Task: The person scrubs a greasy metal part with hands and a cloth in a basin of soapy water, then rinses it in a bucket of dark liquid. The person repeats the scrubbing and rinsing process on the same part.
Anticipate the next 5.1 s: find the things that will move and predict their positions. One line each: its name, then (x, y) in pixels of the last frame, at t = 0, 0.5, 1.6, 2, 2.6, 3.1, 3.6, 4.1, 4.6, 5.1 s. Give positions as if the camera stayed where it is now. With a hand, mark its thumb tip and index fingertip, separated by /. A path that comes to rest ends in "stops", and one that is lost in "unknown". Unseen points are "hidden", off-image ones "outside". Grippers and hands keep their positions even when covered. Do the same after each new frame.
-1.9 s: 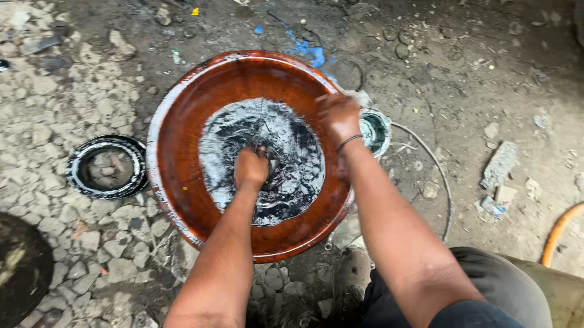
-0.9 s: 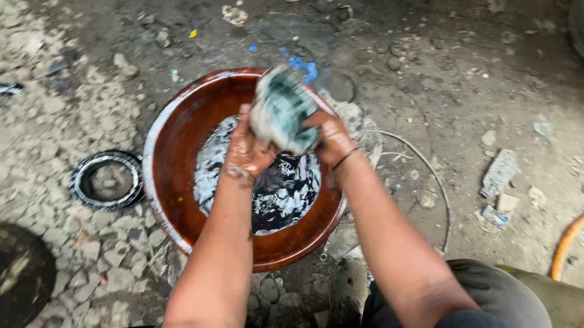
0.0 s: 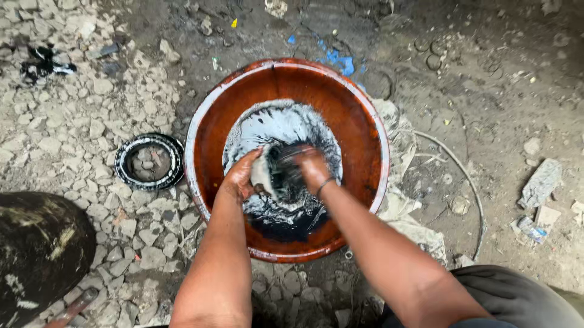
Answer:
round metal hub cap: (276, 173) (288, 161) (273, 162) (283, 165) (281, 157) (276, 159) (278, 154) (274, 156) (280, 151) (283, 157)
dark wet scrubbing cloth: (290, 159) (310, 130) (270, 149) (283, 149) (330, 146) (311, 169) (265, 166) (268, 133) (278, 166) (291, 178)
left hand: (261, 148)/(264, 150) (276, 155)/(275, 147) (274, 160)/(274, 150) (275, 163)/(278, 148) (273, 162)/(270, 143) (248, 137)/(263, 143) (241, 140)/(272, 144) (246, 141)/(273, 139) (243, 139)/(273, 143) (263, 143)/(265, 150)
right hand: (295, 161)/(295, 155) (300, 135)/(305, 134) (287, 148)/(277, 136) (297, 152)/(289, 138) (324, 157)/(329, 152) (313, 165)/(321, 156) (270, 164)/(265, 162) (274, 147)/(273, 148) (281, 167)/(280, 164) (296, 184)/(291, 177)

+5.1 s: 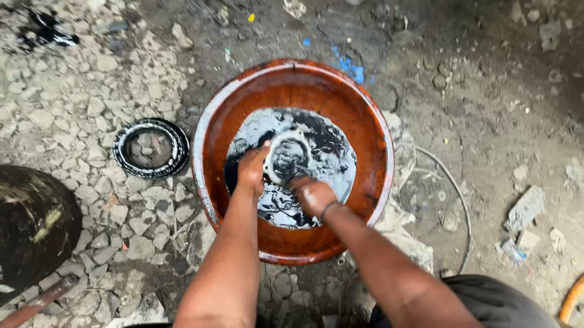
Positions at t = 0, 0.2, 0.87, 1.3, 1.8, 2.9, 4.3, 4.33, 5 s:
round metal hub cap: (287, 159) (286, 159) (276, 166) (286, 171) (283, 170) (281, 167) (297, 163) (298, 162) (280, 164)
dark wet scrubbing cloth: (294, 180) (324, 167) (316, 177) (287, 138) (286, 148) (300, 156) (300, 128) (302, 127) (315, 175)
left hand: (269, 142)/(268, 150) (278, 160)/(265, 163) (264, 153)/(254, 146) (267, 157)/(263, 151) (270, 153)/(269, 149) (268, 158)/(263, 155) (297, 163)/(291, 155) (298, 164)/(292, 154) (269, 162)/(254, 162)
right hand: (297, 187)/(292, 180) (319, 172)/(328, 170) (323, 181)/(323, 174) (290, 152)/(284, 138) (292, 150)/(291, 136) (294, 156)/(295, 147) (297, 127)/(302, 123) (297, 127)/(301, 125) (310, 179)/(316, 176)

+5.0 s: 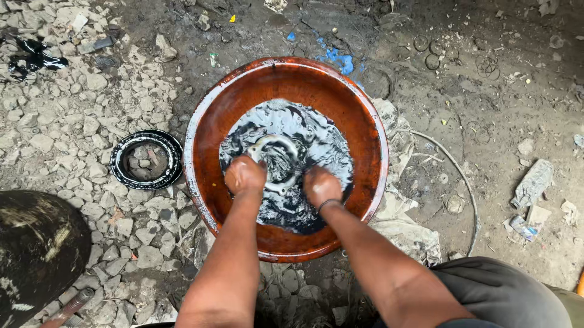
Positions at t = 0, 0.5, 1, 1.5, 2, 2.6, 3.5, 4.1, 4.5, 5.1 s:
round metal hub cap: (275, 163) (272, 167) (275, 166) (274, 169) (274, 171) (281, 165) (288, 175) (289, 162) (284, 172) (279, 172)
dark wet scrubbing cloth: (310, 171) (283, 148) (304, 147) (307, 167) (297, 172) (287, 150) (285, 168) (286, 158) (276, 176) (274, 164)
left hand: (263, 163)/(248, 164) (254, 149)/(254, 151) (255, 155)/(255, 153) (257, 160)/(253, 158) (265, 163)/(253, 158) (268, 165)/(269, 143) (278, 172)/(284, 154) (288, 156)/(285, 142) (278, 156)/(278, 149) (276, 152)/(278, 148)
right hand: (305, 176)/(312, 171) (292, 159)/(287, 146) (294, 151)/(295, 137) (303, 173)/(306, 158) (297, 178)/(302, 166) (290, 152)/(295, 149) (291, 184)/(287, 176) (285, 158)/(280, 153) (279, 189)/(265, 177) (281, 181)/(276, 165)

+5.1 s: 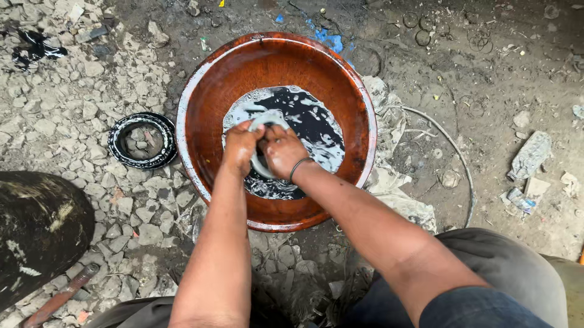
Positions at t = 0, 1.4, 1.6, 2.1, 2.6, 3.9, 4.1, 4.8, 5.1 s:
round metal hub cap: (269, 145) (275, 138) (275, 141) (270, 132) (275, 142) (281, 142) (287, 133) (277, 132) (272, 130)
dark wet scrubbing cloth: (265, 138) (273, 150) (276, 148) (267, 146) (271, 143) (276, 145) (283, 124) (275, 128) (265, 130)
left hand: (265, 125)/(267, 121) (276, 123)/(274, 117) (274, 122)/(272, 118) (271, 121)/(269, 116) (273, 126)/(274, 121) (268, 131)/(268, 122) (269, 126)/(269, 117) (264, 117)/(263, 113) (261, 117)/(260, 112)
right hand: (272, 154)/(266, 139) (268, 155)/(273, 151) (281, 141)/(278, 134) (261, 151)/(259, 146) (266, 153)/(263, 155) (272, 134)/(271, 134) (283, 129)/(276, 129) (280, 133)/(279, 131) (263, 141)/(257, 128)

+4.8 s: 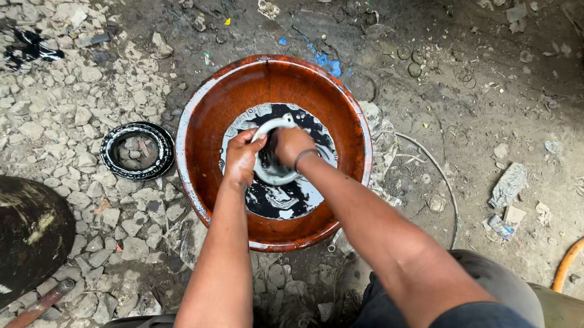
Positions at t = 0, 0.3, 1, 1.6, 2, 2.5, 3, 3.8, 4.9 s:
round metal hub cap: (276, 150) (272, 148) (284, 145) (278, 161) (255, 147) (258, 157) (268, 150) (261, 154) (258, 157)
dark wet scrubbing cloth: (274, 146) (265, 148) (274, 147) (294, 145) (305, 145) (310, 151) (271, 141) (260, 136) (261, 130)
left hand: (265, 135)/(264, 130) (262, 134)/(262, 130) (271, 135)/(271, 130) (263, 134)/(263, 148) (242, 129)/(252, 141) (241, 130)/(261, 138) (250, 120)/(266, 132) (249, 122)/(265, 137) (244, 123)/(258, 136)
right hand: (279, 151)/(278, 149) (262, 158)/(257, 145) (276, 166)/(272, 158) (280, 141)/(279, 140) (303, 154)/(305, 142) (303, 160)/(300, 151) (280, 133)/(273, 130) (268, 150)/(265, 135) (261, 159)/(262, 138)

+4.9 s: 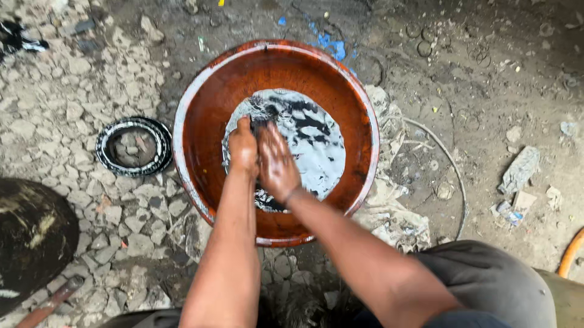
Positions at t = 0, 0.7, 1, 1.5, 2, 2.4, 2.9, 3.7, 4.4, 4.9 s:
round metal hub cap: (260, 153) (260, 155) (283, 161) (282, 156) (285, 158) (282, 166) (260, 154) (282, 166) (271, 153) (270, 149)
dark wet scrubbing cloth: (261, 126) (258, 126) (283, 151) (283, 144) (286, 143) (282, 136) (261, 125) (287, 150) (270, 129) (279, 124)
left hand: (243, 118)/(259, 130) (247, 127)/(262, 138) (263, 135)/(267, 146) (266, 134)/(272, 146) (271, 138)/(273, 153) (270, 138)/(274, 154) (246, 119)/(263, 131) (266, 131)/(268, 148) (255, 122)/(265, 133) (260, 122)/(266, 131)
right hand: (263, 155)/(263, 134) (264, 156)/(261, 144) (269, 125)/(268, 119) (271, 130)/(276, 130) (281, 125)/(280, 129) (274, 143)/(279, 140) (264, 154)/(263, 143) (269, 138)/(270, 142) (265, 127)/(268, 125) (278, 129)/(282, 113)

